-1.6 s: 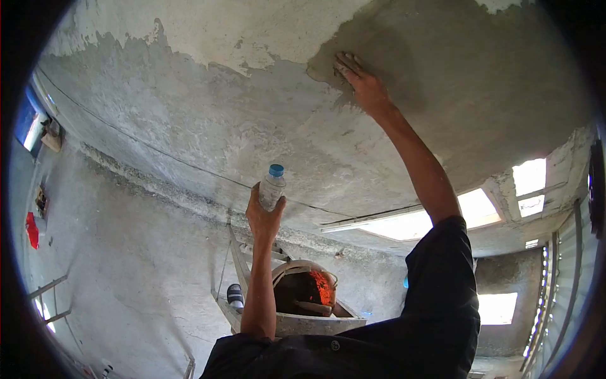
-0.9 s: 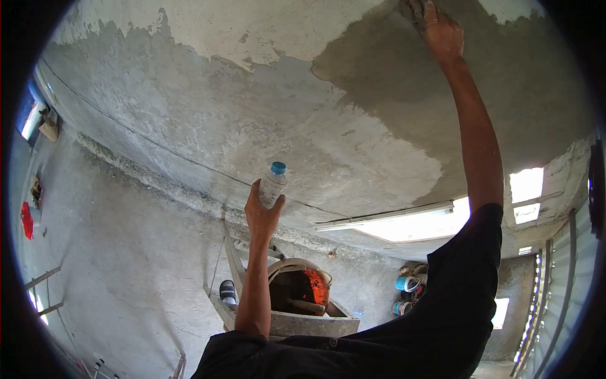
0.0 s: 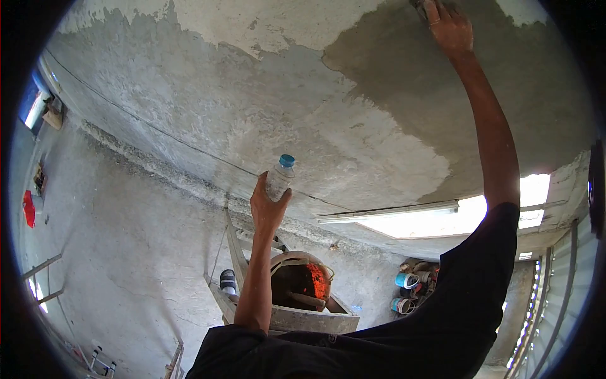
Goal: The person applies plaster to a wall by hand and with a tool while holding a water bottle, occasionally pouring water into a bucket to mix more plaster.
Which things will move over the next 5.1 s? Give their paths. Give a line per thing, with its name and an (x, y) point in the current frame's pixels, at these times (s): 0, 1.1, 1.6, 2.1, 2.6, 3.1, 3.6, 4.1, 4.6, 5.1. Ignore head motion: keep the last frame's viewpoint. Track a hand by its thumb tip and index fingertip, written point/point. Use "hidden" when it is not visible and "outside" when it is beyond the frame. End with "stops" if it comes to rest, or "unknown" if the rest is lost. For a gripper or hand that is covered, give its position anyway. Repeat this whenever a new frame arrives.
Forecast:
gray plaster-covered sponge: (424, 9) (449, 40) (351, 71) (361, 67) (408, 50) (409, 53) (401, 59) (401, 62) (402, 63) (384, 68)
right hand: (427, 15)/(432, 4) (448, 50)/(449, 27) (353, 77)/(343, 62) (362, 75)/(353, 55) (404, 66)/(403, 42) (402, 66)/(401, 43) (391, 71)/(393, 47) (396, 73)/(395, 49) (395, 73)/(396, 51) (374, 81)/(381, 55)

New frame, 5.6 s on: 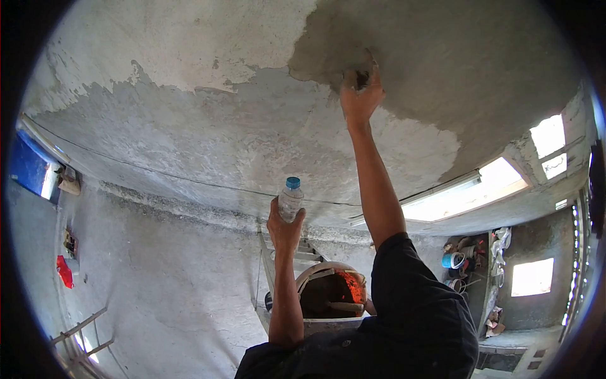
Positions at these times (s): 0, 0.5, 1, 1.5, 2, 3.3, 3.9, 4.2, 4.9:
gray plaster-covered sponge: (358, 81) (345, 86) (344, 85) (340, 88) (341, 89) (345, 95) (352, 70) stops
right hand: (353, 71)/(373, 50) (337, 78)/(359, 50) (341, 80)/(358, 52) (335, 80)/(344, 58) (336, 82)/(348, 60) (345, 76)/(346, 74) (349, 55)/(352, 52) stops

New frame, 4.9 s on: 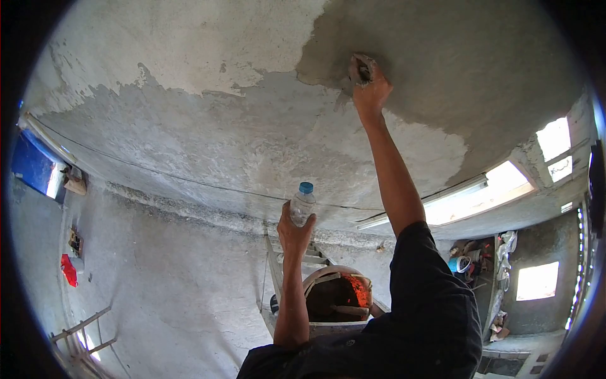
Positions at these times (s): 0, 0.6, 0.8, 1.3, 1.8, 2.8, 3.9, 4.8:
gray plaster-covered sponge: (360, 77) (353, 112) (358, 154) (390, 234) (371, 133) (369, 89) (385, 61) (346, 110)
right hand: (356, 62)/(359, 57) (345, 88)/(351, 91) (345, 130)/(346, 135) (380, 228)/(388, 230) (365, 133)/(364, 124) (367, 95)/(352, 75) (370, 81)/(367, 48) (350, 119)/(334, 99)

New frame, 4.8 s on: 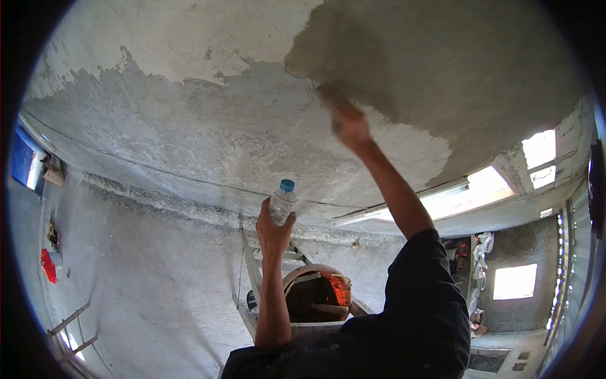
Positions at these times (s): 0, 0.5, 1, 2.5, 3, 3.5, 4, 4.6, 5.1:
gray plaster-covered sponge: (333, 106) (324, 142) (343, 95) (388, 72) (403, 97) (375, 94) (366, 95) (399, 64) (369, 105)
right hand: (337, 115)/(323, 94) (327, 142)/(310, 128) (340, 106)/(328, 88) (385, 78)/(384, 57) (399, 88)/(408, 71) (376, 89)/(381, 68) (363, 90)/(357, 69) (392, 68)/(391, 47) (370, 106)/(357, 91)

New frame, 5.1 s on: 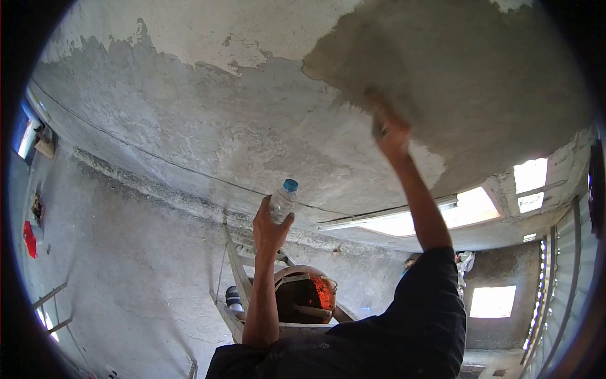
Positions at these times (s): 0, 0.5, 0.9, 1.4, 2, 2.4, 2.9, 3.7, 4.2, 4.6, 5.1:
clear plastic water bottle with blue cap: (282, 202) (284, 203) (281, 202) (278, 200) (284, 201) (289, 204) (283, 202) (286, 202) (287, 203) (275, 196) (331, 236)
gray plaster-covered sponge: (379, 116) (328, 187) (321, 206) (377, 27) (351, 54) (413, 16) (447, 16) (318, 109) outside (324, 201) (379, 288)
left hand: (291, 216)/(275, 198) (292, 216)/(277, 199) (291, 216)/(275, 199) (286, 213)/(270, 196) (292, 216)/(277, 199) (297, 219)/(283, 202) (293, 216)/(277, 198) (295, 217)/(280, 200) (295, 217)/(280, 198) (286, 210)/(268, 194) (338, 243)/(330, 219)
right hand: (379, 117)/(370, 101) (331, 187)/(323, 181) (318, 197)/(312, 196) (370, 42)/(369, 14) (357, 65)/(344, 36) (402, 27)/(417, 1) (423, 24)/outside (324, 118)/(304, 107) (396, 11)/outside (325, 197)/(319, 192) (386, 284)/(382, 277)

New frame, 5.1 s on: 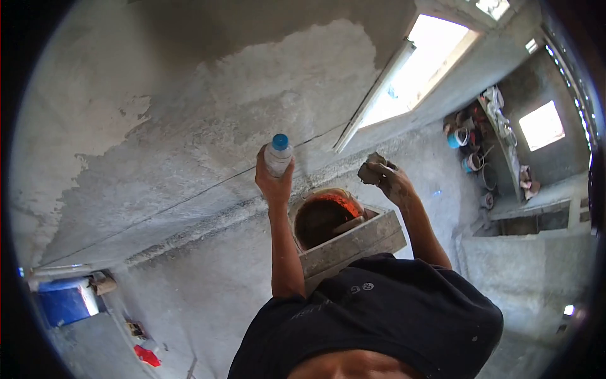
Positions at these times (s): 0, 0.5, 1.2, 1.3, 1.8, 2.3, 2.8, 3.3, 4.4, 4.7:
clear plastic water bottle with blue cap: (277, 157) (322, 177) (334, 178) (334, 178) (328, 172) (368, 149) (358, 140) (233, 166) (223, 166) (222, 167)
gray plaster-covered sponge: (372, 170) (366, 172) (378, 180) (375, 181) (373, 182) (393, 176) (426, 209) (416, 183) outside (191, 75)
left hand: (289, 158)/(266, 146) (329, 189)/(333, 154) (338, 191)/(350, 155) (336, 191)/(350, 155) (334, 171)/(350, 156) (373, 151)/(392, 142) (350, 151)/(359, 125) (246, 167)/(223, 160) (235, 168)/(210, 164) (233, 168)/(209, 166)
right hand: (373, 162)/(370, 158) (368, 169)/(363, 163) (385, 165)/(370, 175) (381, 167)/(368, 175) (377, 172)/(367, 176) (397, 169)/(387, 165) (424, 193)/(421, 193) (410, 180)/(411, 180) outside (202, 80)/(181, 85)

